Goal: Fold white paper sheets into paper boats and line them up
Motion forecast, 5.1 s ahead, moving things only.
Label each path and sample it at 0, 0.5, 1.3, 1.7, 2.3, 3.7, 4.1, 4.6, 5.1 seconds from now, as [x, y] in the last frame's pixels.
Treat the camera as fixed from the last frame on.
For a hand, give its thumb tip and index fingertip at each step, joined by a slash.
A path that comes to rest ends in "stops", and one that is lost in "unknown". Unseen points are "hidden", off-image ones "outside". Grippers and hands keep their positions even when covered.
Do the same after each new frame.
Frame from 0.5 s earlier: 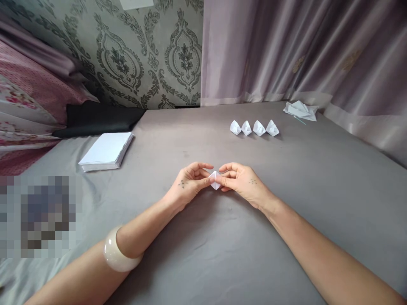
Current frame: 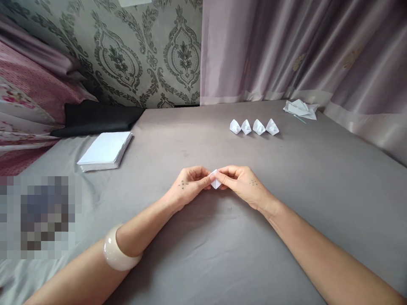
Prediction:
left hand: [219, 176]/[214, 181] [218, 175]/[214, 174] [216, 182]/[220, 182] [212, 176]/[220, 176] [215, 176]/[217, 178] [214, 185]/[217, 188] [217, 185]/[210, 193] [219, 185]/[216, 183] [214, 181]/[214, 186]
right hand: [214, 173]/[211, 177] [216, 172]/[214, 175] [221, 176]/[216, 180] [222, 168]/[219, 177] [218, 177]/[215, 175] [224, 182]/[223, 188] [230, 192]/[224, 197] [219, 187]/[220, 183] [222, 182]/[218, 185]

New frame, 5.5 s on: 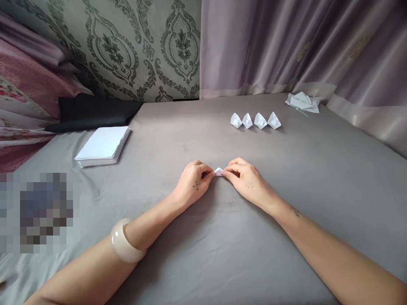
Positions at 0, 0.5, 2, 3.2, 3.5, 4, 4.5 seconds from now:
small white folded paper boat: [218, 172] [218, 172] [220, 175] [221, 166] [222, 167] [223, 177] [224, 185]
left hand: [213, 173]/[214, 178] [215, 173]/[212, 176] [221, 166]/[205, 183] [225, 175]/[220, 167] [227, 176]/[225, 170] [231, 188]/[224, 176] [228, 190]/[227, 185]
right hand: [223, 171]/[223, 178] [222, 170]/[229, 176] [220, 171]/[230, 188] [225, 168]/[218, 165] [227, 170]/[220, 167] [227, 180]/[222, 178] [228, 184]/[227, 188]

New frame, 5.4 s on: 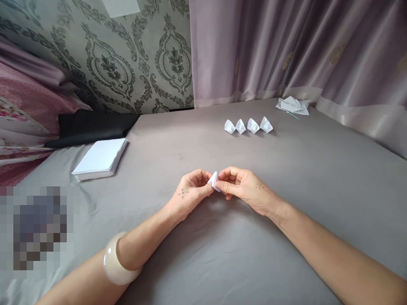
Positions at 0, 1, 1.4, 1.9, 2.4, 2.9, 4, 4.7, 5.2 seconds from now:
small white folded paper boat: [214, 180] [219, 186] [222, 196] [226, 191] [224, 193] [219, 183] [216, 184] [217, 179] [214, 181]
left hand: [220, 182]/[215, 183] [221, 189]/[223, 187] [219, 185]/[219, 199] [225, 190]/[225, 196] [224, 188]/[222, 194] [220, 183]/[217, 184] [216, 179]/[208, 175] [215, 183]/[215, 181] [212, 184]/[214, 184]
right hand: [215, 187]/[217, 184] [224, 184]/[219, 192] [227, 190]/[230, 198] [225, 186]/[229, 195] [226, 191]/[225, 200] [220, 181]/[219, 186] [214, 179]/[215, 183] [220, 179]/[215, 178] [219, 180]/[215, 185]

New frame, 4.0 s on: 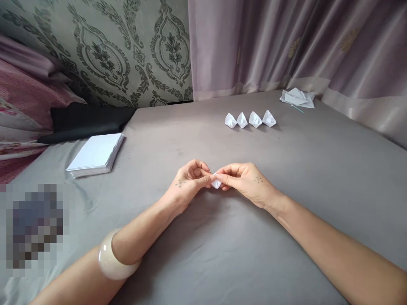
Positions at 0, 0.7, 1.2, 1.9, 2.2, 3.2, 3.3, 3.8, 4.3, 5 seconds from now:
left hand: [217, 176]/[208, 172] [215, 180]/[215, 178] [212, 181]/[215, 181] [212, 180]/[215, 181] [212, 180]/[214, 182] [211, 184]/[215, 188] [209, 184]/[215, 188] [208, 185]/[213, 187] [212, 188]/[214, 189] [211, 180]/[212, 181]
right hand: [214, 177]/[215, 180] [220, 176]/[216, 175] [219, 177]/[215, 182] [220, 177]/[215, 182] [220, 178]/[216, 182] [224, 182]/[220, 185] [225, 182]/[223, 187] [222, 184]/[222, 188] [222, 185]/[220, 190] [218, 182]/[215, 183]

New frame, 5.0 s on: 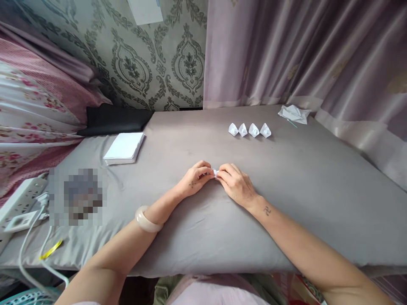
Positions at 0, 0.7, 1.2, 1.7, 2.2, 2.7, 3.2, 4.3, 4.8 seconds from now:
left hand: [214, 175]/[214, 176] [211, 180]/[217, 181] [213, 173]/[214, 172] [209, 177]/[217, 177] [216, 168]/[215, 165] [216, 167]/[216, 168] [216, 169]/[217, 169] [216, 170]/[213, 180] [217, 170]/[216, 176]
right hand: [218, 177]/[216, 178] [220, 176]/[217, 175] [218, 173]/[214, 173] [224, 166]/[223, 167] [223, 163]/[221, 165] [220, 167]/[216, 171] [219, 169]/[214, 171] stops

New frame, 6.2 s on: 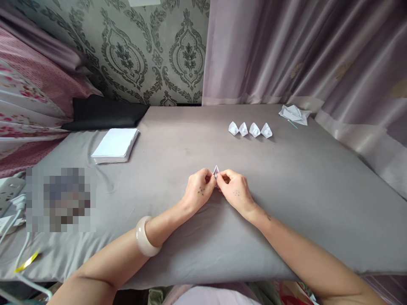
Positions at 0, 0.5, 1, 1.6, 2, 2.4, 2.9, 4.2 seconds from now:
small white folded paper boat: [216, 175] [215, 174] [212, 171] [215, 172] [214, 172] [212, 173] [207, 171] [205, 167]
left hand: [216, 176]/[212, 184] [215, 176]/[214, 174] [214, 174]/[212, 170] [217, 175]/[216, 171] [219, 176]/[216, 171] [219, 177]/[223, 175] [209, 164]/[210, 167] [204, 162]/[206, 160]
right hand: [217, 174]/[215, 179] [217, 171]/[213, 176] [224, 176]/[218, 175] [220, 175]/[216, 175] [219, 173]/[215, 176] [216, 176]/[213, 180] [219, 176]/[216, 168] [209, 173]/[206, 176]

